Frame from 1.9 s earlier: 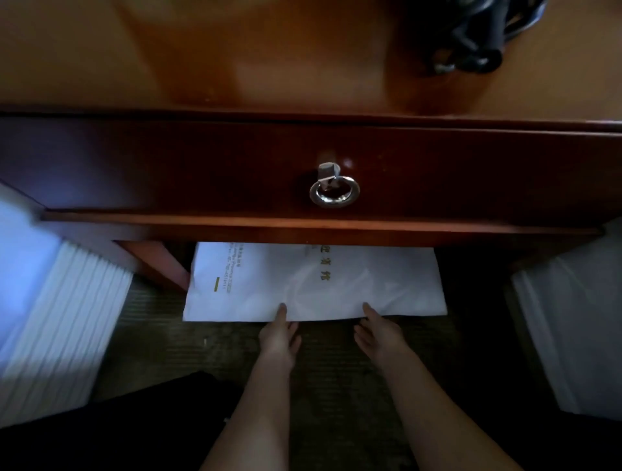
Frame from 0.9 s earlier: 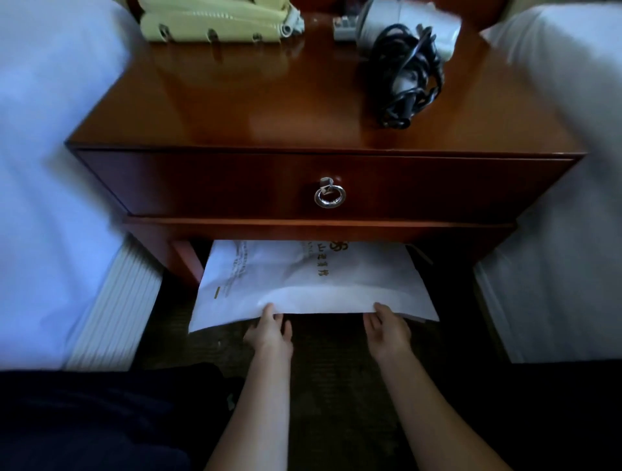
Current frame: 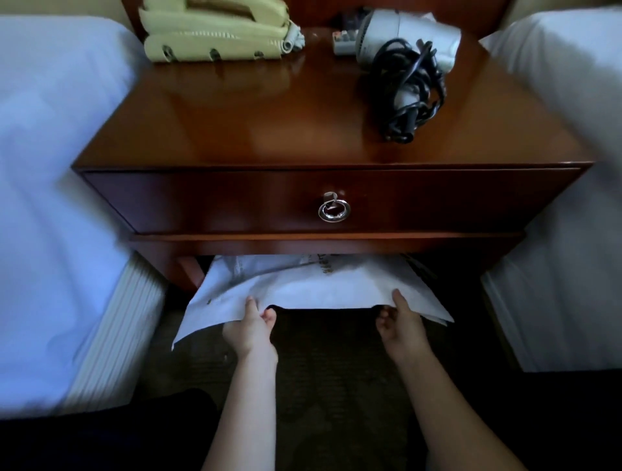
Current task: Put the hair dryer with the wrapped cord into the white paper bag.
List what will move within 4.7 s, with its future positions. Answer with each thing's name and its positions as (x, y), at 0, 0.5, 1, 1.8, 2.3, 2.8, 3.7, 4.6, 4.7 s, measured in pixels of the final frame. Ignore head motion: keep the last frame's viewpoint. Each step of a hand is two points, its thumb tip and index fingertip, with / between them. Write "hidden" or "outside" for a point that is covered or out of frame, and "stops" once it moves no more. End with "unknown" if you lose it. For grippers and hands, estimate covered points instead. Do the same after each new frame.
white paper bag with gold logo: (313, 279) (313, 280) outside outside (152, 10) (126, 8) (51, 45) (94, 77) (102, 77)
left hand: (251, 297)/(255, 302) (141, 230)/(159, 257) unknown
right hand: (389, 291)/(385, 294) (470, 201)/(438, 237) unknown

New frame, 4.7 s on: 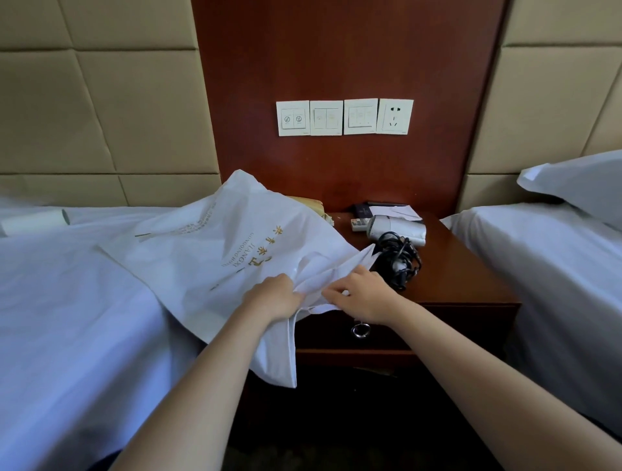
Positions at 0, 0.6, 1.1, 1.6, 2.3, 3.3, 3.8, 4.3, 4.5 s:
white paper bag with gold logo: (241, 256) (252, 256) (240, 235) (263, 226) (277, 256) (280, 258) (293, 253) (291, 259) (297, 252)
silver hair dryer with wrapped black cord: (397, 249) (397, 249) (397, 249) (397, 249) (400, 238) (413, 219) (399, 222) (292, 248) (283, 236)
left hand: (298, 289)/(286, 296) (244, 193)/(226, 211) (196, 110)/(184, 134) (218, 80)/(205, 118) (276, 152)/(258, 167) (272, 155)/(274, 172) (280, 143)/(281, 164) (293, 102)/(294, 129) (298, 94)/(294, 124)
right hand: (327, 290)/(337, 309) (283, 297)/(285, 284) (277, 287)/(278, 279) (286, 245)/(281, 239) (384, 244)/(410, 247) (423, 219)/(419, 231) (426, 224)/(417, 224) (287, 246)/(293, 248) (276, 234)/(293, 239)

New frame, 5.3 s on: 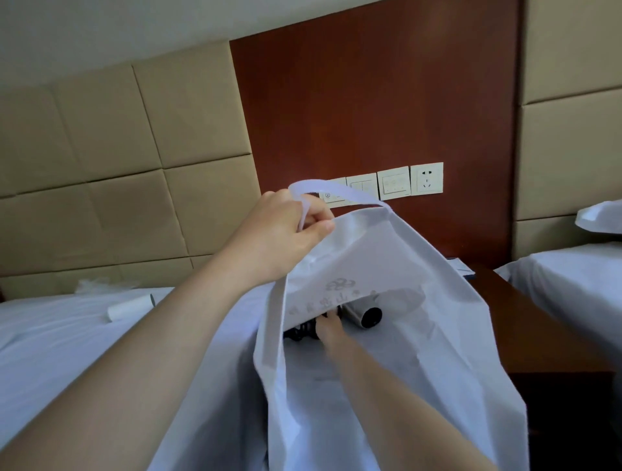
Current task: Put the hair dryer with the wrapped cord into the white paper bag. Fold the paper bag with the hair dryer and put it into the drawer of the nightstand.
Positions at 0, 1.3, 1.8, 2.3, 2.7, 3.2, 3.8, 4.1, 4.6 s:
white paper bag with gold logo: (379, 330) (402, 447) (391, 418) (382, 421) (380, 425) (394, 454) (384, 367) (354, 303) (341, 292)
left hand: (330, 217)/(331, 232) (334, 421)/(328, 415) (316, 442)/(312, 460) (302, 461)/outside (264, 458)/outside outside/(261, 468) (229, 379)/(256, 382) (220, 321)/(250, 308) (250, 292)/(262, 294)
right hand: (316, 312)/(319, 303) (467, 361)/(470, 369) (463, 375)/(460, 378) (459, 414)/(458, 427) (479, 413)/(484, 428) outside/(511, 398) (521, 334)/(505, 330) (459, 269)/(449, 272) (419, 240)/(423, 255)

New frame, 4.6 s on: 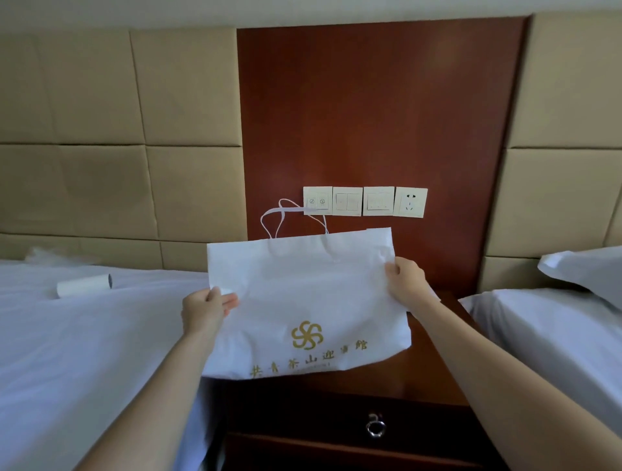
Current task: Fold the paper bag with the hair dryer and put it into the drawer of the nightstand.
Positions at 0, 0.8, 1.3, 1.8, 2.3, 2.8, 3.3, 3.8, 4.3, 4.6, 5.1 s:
white paper bag with gold logo: (307, 303) (306, 337) (304, 335) (312, 342) (314, 344) (314, 348) (320, 336) (315, 332) stops
wooden drawer with ring pull: (374, 422) (374, 422) (374, 422) (374, 422) (374, 422) (374, 422) (374, 422) (374, 422) (373, 424) (373, 427) outside
left hand: (214, 290)/(226, 294) (330, 311)/(326, 298) (335, 318)/(330, 299) (352, 333)/(335, 306) (332, 325)/(326, 304) (313, 324)/(289, 310) (311, 314)/(290, 302) (326, 352)/(322, 331) (345, 443)/(341, 403) (332, 470)/(326, 422) outside
right hand: (393, 263)/(394, 278) (367, 286)/(361, 299) (368, 334)/(368, 350) (412, 364)/(409, 351) (347, 319)/(349, 301) (344, 327)/(347, 310) (349, 313)/(349, 300) (376, 340)/(371, 331) (380, 422)/(373, 435) (379, 424)/(371, 435) outside

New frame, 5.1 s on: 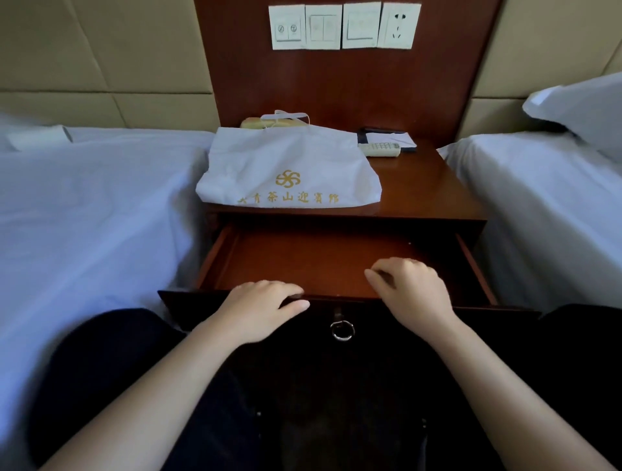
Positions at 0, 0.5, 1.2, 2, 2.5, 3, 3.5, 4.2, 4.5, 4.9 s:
white paper bag with gold logo: (287, 168) (287, 168) (290, 170) (289, 182) (314, 184) (345, 283) (348, 264) stops
wooden drawer with ring pull: (340, 320) (345, 350) (345, 327) stops
left hand: (308, 298)/(305, 283) (308, 297)/(302, 323) (259, 157)/(237, 145) (231, 158)/(220, 175) (227, 146)/(227, 157) (253, 254)/(252, 269) (272, 249)/(265, 260) (347, 273)/(335, 245) (346, 306)/(351, 251) (318, 312)/(318, 243)
right hand: (364, 266)/(369, 278) (356, 291)/(390, 318) (341, 166)/(353, 171) (337, 157)/(349, 167) (389, 146)/(387, 162) (435, 247)/(438, 259) (433, 254)/(431, 263) (384, 252)/(381, 238) (363, 302)/(357, 251) (376, 314)/(364, 250)

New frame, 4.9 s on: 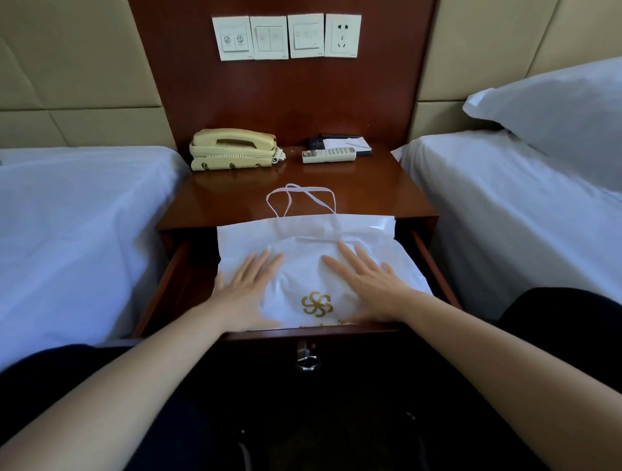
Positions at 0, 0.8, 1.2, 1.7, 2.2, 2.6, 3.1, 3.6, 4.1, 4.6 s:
white paper bag with gold logo: (313, 274) (314, 282) (317, 296) (312, 280) (311, 271) (311, 262) (309, 246) (309, 246) hidden hidden
wooden drawer with ring pull: (307, 354) (307, 354) (307, 354) (307, 354) (307, 354) (307, 354) (301, 290) (300, 256) (301, 241) (302, 243)
left hand: (284, 322)/(279, 252) (306, 253)/(302, 236) (308, 260)/(295, 251) (294, 237)/(272, 246) (303, 251)/(299, 231) (307, 259)/(299, 240) (311, 279)/(301, 244) (309, 245)/(301, 205) (309, 227)/(305, 197) (292, 174)/(286, 193)
right hand: (342, 318)/(325, 255) (324, 260)/(323, 243) (312, 259)/(315, 238) (350, 230)/(360, 228) (336, 247)/(335, 228) (310, 263)/(314, 237) (311, 272)/(311, 243) (311, 241)/(316, 204) (306, 219)/(323, 214) (319, 173)/(322, 182)

